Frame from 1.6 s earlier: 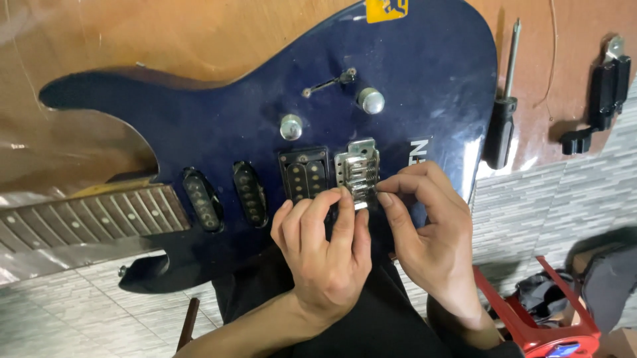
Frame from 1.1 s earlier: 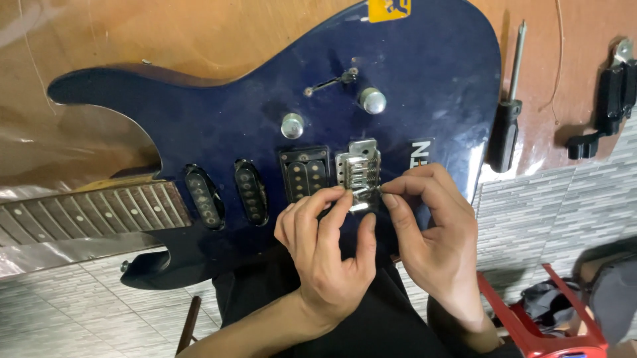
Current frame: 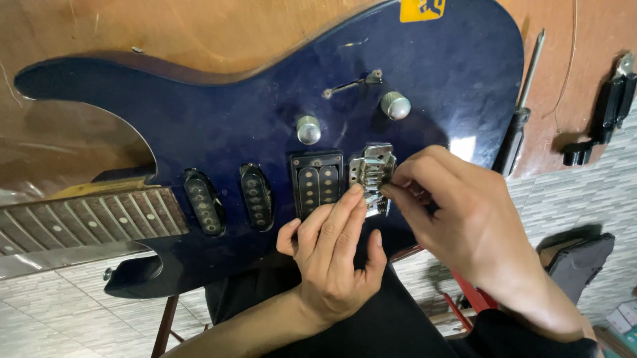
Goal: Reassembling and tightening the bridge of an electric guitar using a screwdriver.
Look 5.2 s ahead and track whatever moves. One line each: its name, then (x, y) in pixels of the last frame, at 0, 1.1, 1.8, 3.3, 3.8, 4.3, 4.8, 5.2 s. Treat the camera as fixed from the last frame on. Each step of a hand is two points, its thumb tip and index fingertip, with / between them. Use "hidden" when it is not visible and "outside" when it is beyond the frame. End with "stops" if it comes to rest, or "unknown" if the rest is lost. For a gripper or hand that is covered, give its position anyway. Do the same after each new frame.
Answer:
black-handled screwdriver: (520, 117) (541, 248) (468, 245) (479, 235) (464, 239) (433, 236) (450, 243) (470, 231)
left hand: (376, 232)/(365, 202) (367, 211)/(364, 211) (362, 209)/(360, 210) (367, 212)/(363, 209) (362, 206)/(361, 210) (355, 204)/(357, 209) stops
right hand: (386, 192)/(401, 185) (549, 247)/(563, 229) (500, 275)/(509, 237) (489, 258)/(522, 225) (501, 260)/(493, 229) (452, 228)/(481, 237) (478, 291)/(485, 223) (497, 251)/(529, 199)

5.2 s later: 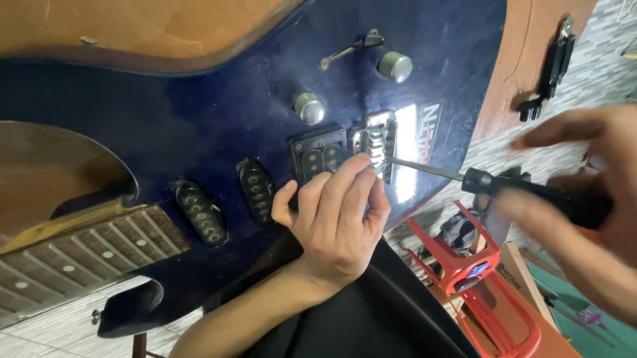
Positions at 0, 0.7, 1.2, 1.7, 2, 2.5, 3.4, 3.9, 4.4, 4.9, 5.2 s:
black-handled screwdriver: (488, 184) (482, 201) (490, 185) (489, 191) (494, 174) (493, 187) (471, 190) (479, 186) (482, 189) (470, 194) (464, 195)
left hand: (373, 172)/(372, 178) (376, 175)/(374, 179) (374, 174)/(372, 179) (374, 172)/(374, 178) (374, 171)/(374, 177) (369, 171)/(374, 176) (385, 165)/(382, 173) (380, 162)/(380, 171) (395, 186)/(370, 159) (387, 176)/(377, 142) (393, 177)/(373, 140)
right hand: (510, 198)/(532, 147) (506, 236)/(521, 196) (534, 212)/(552, 172) (522, 215)/(545, 190) (540, 174)/(530, 166) (500, 212)/(513, 175) (496, 200)/(497, 190) (491, 303)/(484, 191) (499, 217)/(497, 183) (473, 215)/(484, 200) (468, 219)/(478, 205)

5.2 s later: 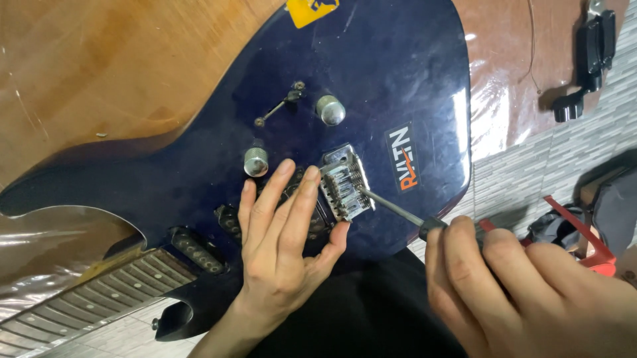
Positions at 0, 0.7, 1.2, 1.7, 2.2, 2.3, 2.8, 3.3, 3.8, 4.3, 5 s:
black-handled screwdriver: (432, 231) (446, 222) (460, 222) (446, 227) (439, 221) (440, 220) (446, 222) (454, 221) (457, 220) (465, 231) (454, 208)
left hand: (345, 218)/(311, 189) (343, 211)/(321, 186) (345, 212)/(324, 189) (336, 219)/(331, 202) (327, 187)/(320, 194) (333, 185)/(317, 196) (326, 206)/(325, 198) (354, 216)/(338, 207) (338, 206)/(335, 206) (335, 202)/(333, 203) (323, 215)/(339, 222)
right hand: (437, 258)/(447, 243) (482, 255)/(462, 210) (477, 253)/(475, 228) (447, 236)/(458, 232) (440, 237)/(467, 230) (440, 236)/(465, 230) (445, 236)/(469, 218) (444, 231)/(470, 227) (457, 236)/(472, 206) (453, 289)/(480, 217) (455, 227)/(486, 212)

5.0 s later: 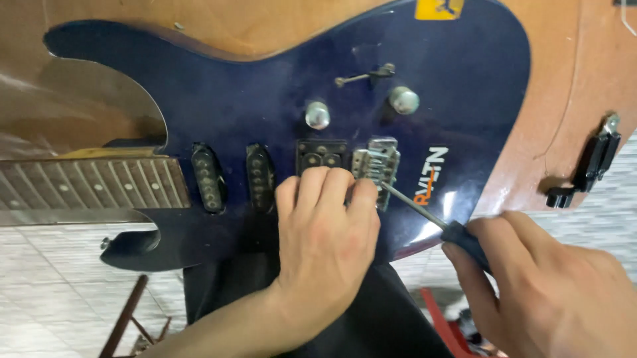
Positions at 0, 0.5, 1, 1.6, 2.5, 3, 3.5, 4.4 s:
black-handled screwdriver: (457, 235) (450, 225) (450, 234) (438, 235) (436, 229) (444, 224) (436, 220) (456, 232)
left hand: (352, 191)/(365, 202) (373, 192)/(373, 196) (375, 195)/(367, 197) (353, 188)/(361, 204) (353, 185)/(362, 200) (360, 189)/(367, 193) (369, 195)/(367, 191) (371, 196)/(371, 190)
right hand: (452, 251)/(483, 247) (456, 226)/(477, 259) (464, 242)/(481, 248) (430, 260)/(462, 269) (464, 259)/(460, 240) (441, 217)/(453, 273) (462, 250)/(463, 228) (466, 222)/(463, 285)

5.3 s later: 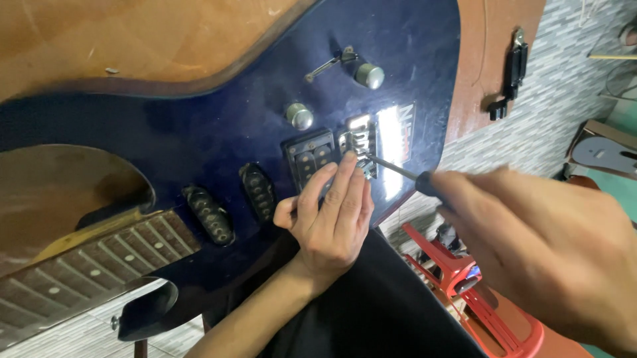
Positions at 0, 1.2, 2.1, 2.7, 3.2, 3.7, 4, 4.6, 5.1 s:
black-handled screwdriver: (427, 184) (441, 194) (434, 205) (443, 190) (431, 190) (428, 186) (438, 188) (444, 191) (437, 197)
left hand: (360, 175)/(361, 174) (371, 175)/(365, 169) (371, 174)/(368, 170) (376, 173)/(369, 166) (362, 172)/(368, 176) stops
right hand: (452, 212)/(436, 176) (458, 233)/(473, 208) (436, 230)/(476, 201) (448, 241)/(478, 198) (458, 213)/(463, 196) (452, 202)/(447, 175) (444, 199)/(455, 213) (437, 209)/(461, 176) (430, 184)/(460, 226)

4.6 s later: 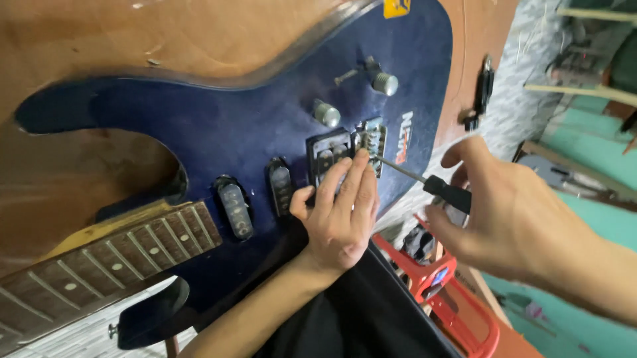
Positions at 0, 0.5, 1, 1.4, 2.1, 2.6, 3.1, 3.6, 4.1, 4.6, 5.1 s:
black-handled screwdriver: (437, 187) (431, 192) (429, 182) (423, 183) (428, 180) (440, 179) (436, 187) (431, 179) (427, 175) (442, 178) (432, 191)
left hand: (366, 168)/(374, 171) (368, 169)/(373, 173) (364, 168)/(371, 171) (375, 176)/(378, 173) (388, 182)/(384, 173) (388, 173)/(384, 170) (387, 173)/(382, 169) stops
right hand: (432, 202)/(450, 174) (426, 181)/(451, 216) (437, 193)/(463, 202) (461, 217)/(436, 176) (450, 215)/(434, 188) (428, 193)/(449, 160) (436, 169)/(444, 210) (455, 200)/(443, 190) (457, 187)/(434, 162) (453, 211)/(448, 160) (429, 180)/(436, 227)

